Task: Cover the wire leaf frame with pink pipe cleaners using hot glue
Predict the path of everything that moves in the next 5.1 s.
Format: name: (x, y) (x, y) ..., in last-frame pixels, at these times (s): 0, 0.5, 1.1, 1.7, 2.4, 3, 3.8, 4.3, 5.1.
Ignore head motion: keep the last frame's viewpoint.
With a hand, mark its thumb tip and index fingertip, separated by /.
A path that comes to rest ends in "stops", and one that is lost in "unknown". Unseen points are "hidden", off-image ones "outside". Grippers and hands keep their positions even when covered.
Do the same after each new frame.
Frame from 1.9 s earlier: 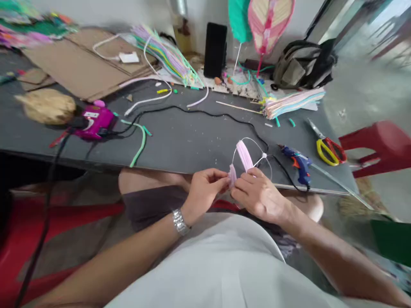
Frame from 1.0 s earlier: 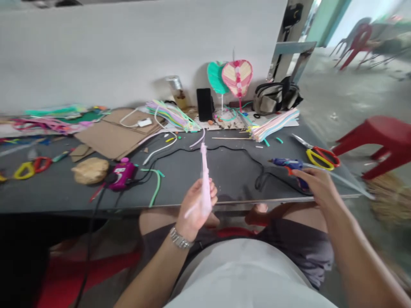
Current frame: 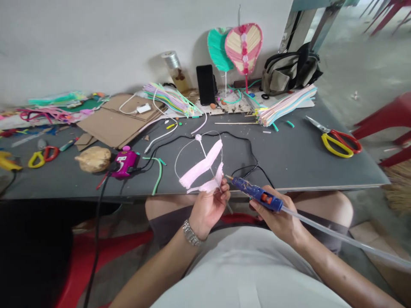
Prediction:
wire leaf frame with pink pipe cleaners: (205, 166) (210, 165) (213, 165) (214, 165) (212, 165) (210, 164) (204, 163) (202, 163) (217, 169)
blue hot glue gun: (258, 195) (248, 198) (247, 199) (246, 199) (246, 200) (245, 200) (257, 190) (299, 165) (294, 162)
left hand: (225, 182)/(221, 177) (228, 183)/(222, 179) (227, 180)/(223, 179) (227, 181)/(224, 179) (227, 179)/(223, 180) (227, 180)/(222, 181) (225, 185)/(219, 178) (223, 183)/(216, 180) (232, 188)/(228, 187)
right hand: (251, 201)/(256, 204) (255, 201)/(252, 200) (253, 201)/(252, 202) (254, 202)/(254, 205) (254, 202)/(250, 199) (252, 201)/(250, 196) (252, 197)/(255, 195) (295, 166)/(290, 173) (234, 183)/(236, 187)

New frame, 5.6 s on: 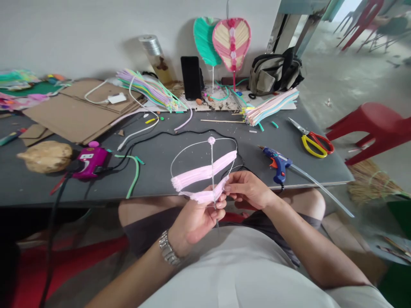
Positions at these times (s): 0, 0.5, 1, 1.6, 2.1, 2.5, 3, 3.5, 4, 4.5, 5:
wire leaf frame with pink pipe cleaners: (209, 172) (214, 175) (212, 173) (213, 175) (206, 172) (178, 165) (198, 171) (207, 176) (211, 180) (217, 184) (210, 181)
left hand: (223, 195)/(221, 191) (224, 196)/(219, 196) (223, 196)/(219, 195) (222, 196)/(219, 195) (217, 190)/(212, 191) (198, 185)/(190, 186) (211, 193)/(207, 193) (218, 197)/(212, 197) (217, 197)/(215, 198) (220, 201)/(219, 201) (223, 198)/(222, 196)
right hand: (223, 189)/(227, 190) (225, 194)/(228, 192) (222, 191)/(226, 192) (223, 191)/(228, 194) (238, 190)/(240, 172) (284, 223)/(285, 225) (217, 188)/(222, 189) (218, 193)/(223, 193) (218, 198)/(224, 196) (223, 202)/(225, 201) (223, 196)/(226, 196)

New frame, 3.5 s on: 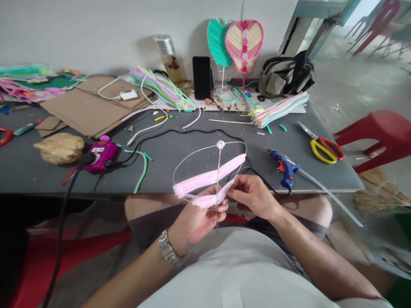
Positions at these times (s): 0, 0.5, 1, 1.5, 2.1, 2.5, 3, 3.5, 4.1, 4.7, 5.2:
wire leaf frame with pink pipe cleaners: (215, 175) (219, 180) (225, 185) (218, 181) (214, 171) (227, 165) (231, 160) (232, 161) stops
left hand: (226, 198)/(220, 197) (225, 197)/(223, 198) (227, 202)/(226, 201) (230, 198)/(229, 197) (226, 194)/(225, 189) (219, 177)/(214, 172) (212, 175)/(209, 173) (214, 182)/(211, 176) (219, 181)/(216, 183) stops
right hand: (226, 193)/(231, 194) (226, 198)/(231, 196) (230, 203)/(232, 202) (231, 197)/(233, 197) (234, 186)/(231, 187) (245, 191)/(248, 201) (268, 218)/(274, 228) (233, 258)/(221, 276) (233, 187)/(231, 193) (236, 189)/(233, 197) (231, 195)/(222, 190)

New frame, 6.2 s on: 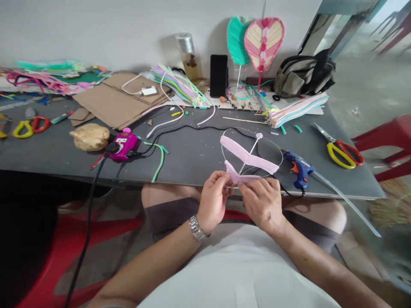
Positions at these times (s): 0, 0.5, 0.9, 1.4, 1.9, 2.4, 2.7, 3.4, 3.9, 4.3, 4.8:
wire leaf frame with pink pipe cleaners: (249, 158) (247, 157) (249, 159) (247, 156) (248, 157) (248, 152) (248, 152) (249, 152) (261, 150) (265, 149) (268, 147)
left hand: (232, 174)/(228, 179) (231, 173)/(226, 177) (232, 172)/(227, 176) (231, 172)/(227, 176) (231, 171)/(226, 176) (233, 170)/(232, 173) (232, 171)/(231, 172) (243, 178)/(234, 174) (220, 174)/(224, 177) (232, 184)/(232, 186) (192, 161)/(199, 163)
right hand: (244, 189)/(238, 186) (244, 189)/(238, 187) (244, 189)/(238, 186) (247, 188)/(241, 186) (247, 189)/(240, 187) (250, 185)/(248, 187) (252, 180)/(251, 186) (247, 184)/(251, 183) (258, 173)/(257, 176) (260, 171)/(259, 175) (263, 171)/(262, 174)

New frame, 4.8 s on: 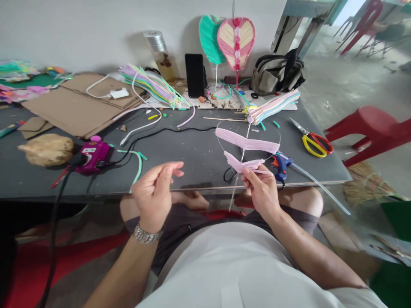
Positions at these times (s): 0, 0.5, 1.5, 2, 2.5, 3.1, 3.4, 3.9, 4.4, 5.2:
wire leaf frame with pink pipe cleaners: (247, 145) (243, 145) (230, 151) (235, 152) (236, 151) (185, 165) (182, 168) stops
blue hot glue gun: (282, 163) (282, 163) (282, 163) (282, 163) (282, 163) (282, 163) (282, 163) (282, 163) (282, 163) (289, 151)
left hand: (169, 166)/(178, 167) (187, 174)/(188, 190) (230, 182)/(227, 188) (227, 179)/(222, 187) (226, 177)/(224, 186) (149, 156)/(150, 151) (197, 166)/(202, 162) (202, 163)/(204, 163) (202, 164)/(204, 164) (201, 167)/(205, 162)
right hand: (243, 168)/(244, 171) (242, 167)/(244, 172) (231, 174)/(232, 179) (226, 177)/(231, 182) (226, 175)/(229, 182) (205, 159)/(206, 164) (209, 174)/(208, 173) (208, 187)/(205, 186) (279, 165)/(279, 172) (283, 161)/(282, 160)

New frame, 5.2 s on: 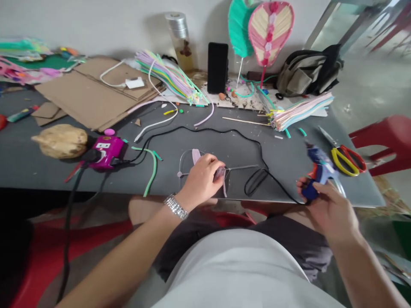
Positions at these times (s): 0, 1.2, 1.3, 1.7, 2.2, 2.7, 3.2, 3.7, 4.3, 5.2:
blue hot glue gun: (320, 167) (264, 183) (259, 186) (254, 187) (248, 188) (247, 187) (247, 187) (247, 187) (246, 187) hidden
right hand: (316, 180)/(312, 177) (254, 185)/(263, 190) (252, 187)/(263, 192) (252, 187)/(257, 191) (250, 188)/(254, 192) (248, 186)/(252, 190) stops

